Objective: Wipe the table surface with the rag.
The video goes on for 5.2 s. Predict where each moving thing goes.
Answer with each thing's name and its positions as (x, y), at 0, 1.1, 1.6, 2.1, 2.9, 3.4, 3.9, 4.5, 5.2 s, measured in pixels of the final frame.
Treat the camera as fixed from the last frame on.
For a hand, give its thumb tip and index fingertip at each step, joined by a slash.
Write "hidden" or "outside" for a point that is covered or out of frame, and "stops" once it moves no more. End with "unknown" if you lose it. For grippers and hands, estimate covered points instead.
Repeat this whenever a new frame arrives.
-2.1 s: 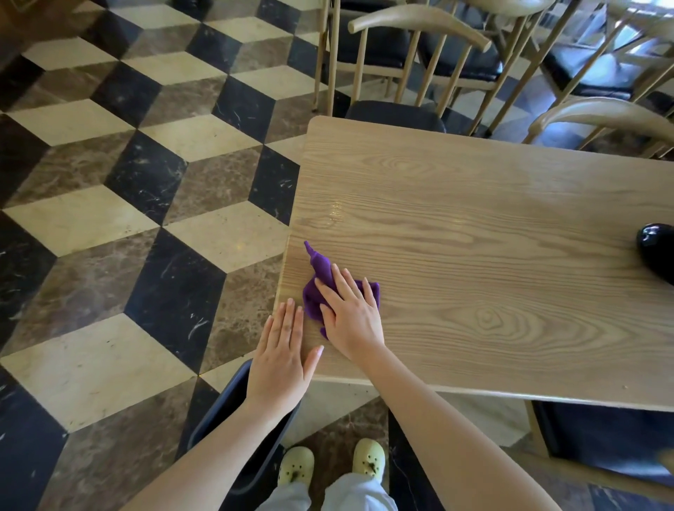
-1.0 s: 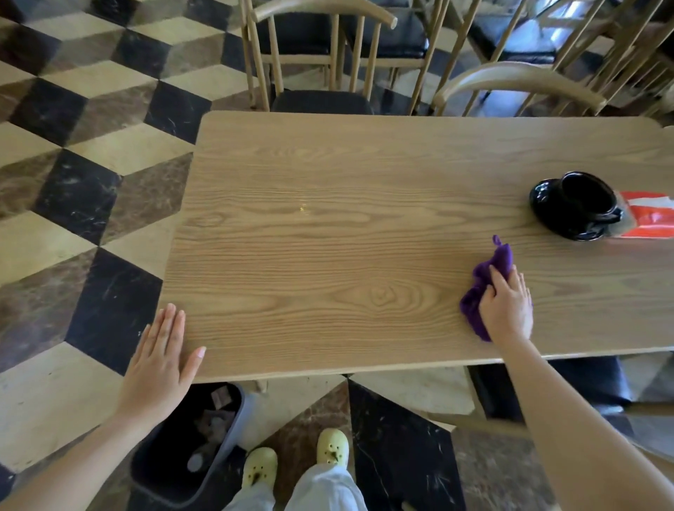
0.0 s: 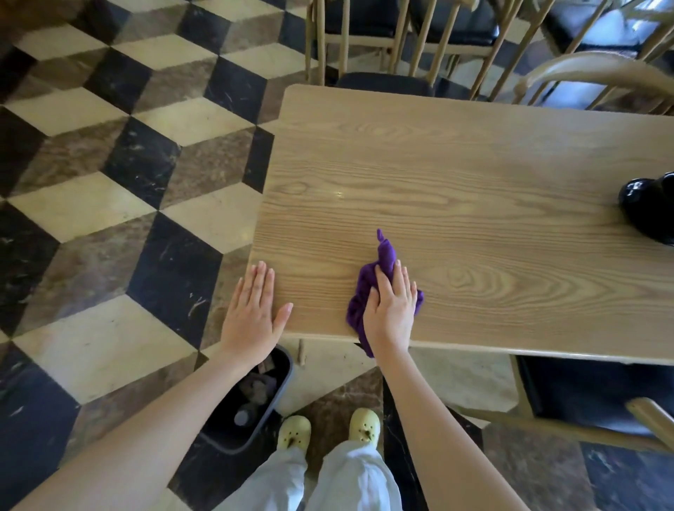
purple rag: (375, 290) (260, 303) (270, 305) (263, 286) (319, 204) (352, 203) (384, 187) (356, 199) (282, 226)
left hand: (287, 303)/(263, 268) (228, 292)/(230, 285) (256, 329)/(255, 331) (231, 276)/(232, 269) (262, 203)/(262, 214) (300, 270)/(308, 252) (286, 218)/(247, 230) (302, 198)/(293, 218) (280, 191)/(292, 190)
right hand: (379, 290)/(378, 270) (296, 303)/(303, 299) (316, 317)/(327, 301) (303, 252)/(289, 246) (371, 137)/(369, 138) (392, 92)/(389, 114) (452, 90)/(445, 117) (421, 112)/(425, 148) (329, 213)/(322, 197)

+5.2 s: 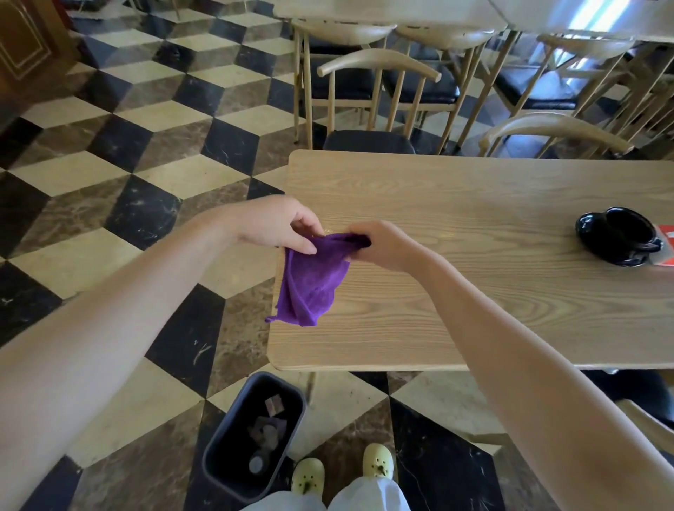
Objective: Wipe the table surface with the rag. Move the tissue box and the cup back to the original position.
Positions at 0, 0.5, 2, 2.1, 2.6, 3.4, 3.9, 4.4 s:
purple rag: (314, 274) (308, 307) hidden hidden hidden hidden (340, 271) (340, 271)
black cup with saucer: (619, 235) (619, 235) (619, 235) (619, 235) (619, 235) (600, 233) (489, 196) (367, 178)
left hand: (316, 248)/(325, 247) (283, 346)/(285, 340) (601, 211)/(585, 193) (607, 213)/(591, 189) (600, 240)/(585, 204) (574, 239)/(586, 205) (470, 208)/(460, 179) (353, 195)/(341, 170)
right hand: (349, 261)/(342, 248) (342, 332)/(326, 320) outside outside (640, 257)/(645, 237) (622, 253)/(629, 233) (514, 206)/(516, 186) (395, 184)/(390, 165)

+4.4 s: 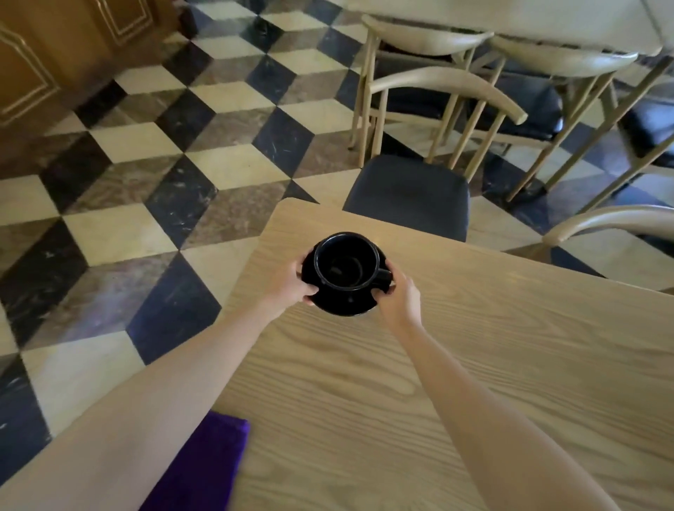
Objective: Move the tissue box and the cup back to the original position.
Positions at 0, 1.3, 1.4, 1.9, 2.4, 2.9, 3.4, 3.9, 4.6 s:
black cup with saucer: (345, 272) (322, 257) stops
red and white tissue pack: outside outside outside outside outside outside outside (626, 345) (421, 274)
left hand: (317, 293)/(316, 251) (347, 229)/(332, 235) (405, 261)/(394, 254) outside outside outside outside (604, 371)/(592, 307) (394, 294)/(398, 256)
right hand: (378, 292)/(382, 260) (454, 333)/(442, 304) (496, 358)/(479, 324) outside outside outside outside (658, 379)/(667, 357) (432, 297)/(445, 279)

